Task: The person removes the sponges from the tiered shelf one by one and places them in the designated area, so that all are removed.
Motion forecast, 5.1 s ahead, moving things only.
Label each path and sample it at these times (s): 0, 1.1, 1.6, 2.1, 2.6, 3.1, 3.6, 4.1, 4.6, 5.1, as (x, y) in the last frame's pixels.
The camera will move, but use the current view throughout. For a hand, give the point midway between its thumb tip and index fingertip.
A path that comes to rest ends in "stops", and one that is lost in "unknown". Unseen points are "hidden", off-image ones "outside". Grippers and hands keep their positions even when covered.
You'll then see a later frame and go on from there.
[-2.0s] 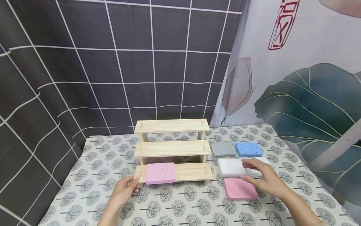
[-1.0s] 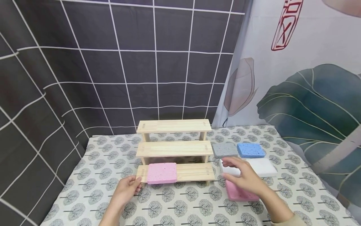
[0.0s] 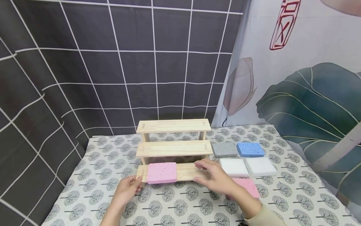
pink sponge: (162, 172) (162, 172) (162, 172) (162, 172) (163, 173) (171, 173) (180, 172) (186, 173) (196, 173) (202, 173)
right hand: (196, 173) (182, 172) (177, 171) (171, 173) (171, 173) (179, 173) (188, 172) (194, 174) (204, 174) (210, 173)

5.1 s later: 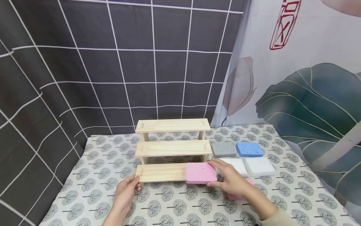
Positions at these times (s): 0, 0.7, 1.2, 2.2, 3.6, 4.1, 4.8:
pink sponge: (201, 173) (208, 174) (216, 171) (230, 173) (249, 177) (256, 178) (269, 180)
right hand: (210, 173) (217, 174) (225, 173) (240, 175) (259, 178) (266, 179) (279, 180)

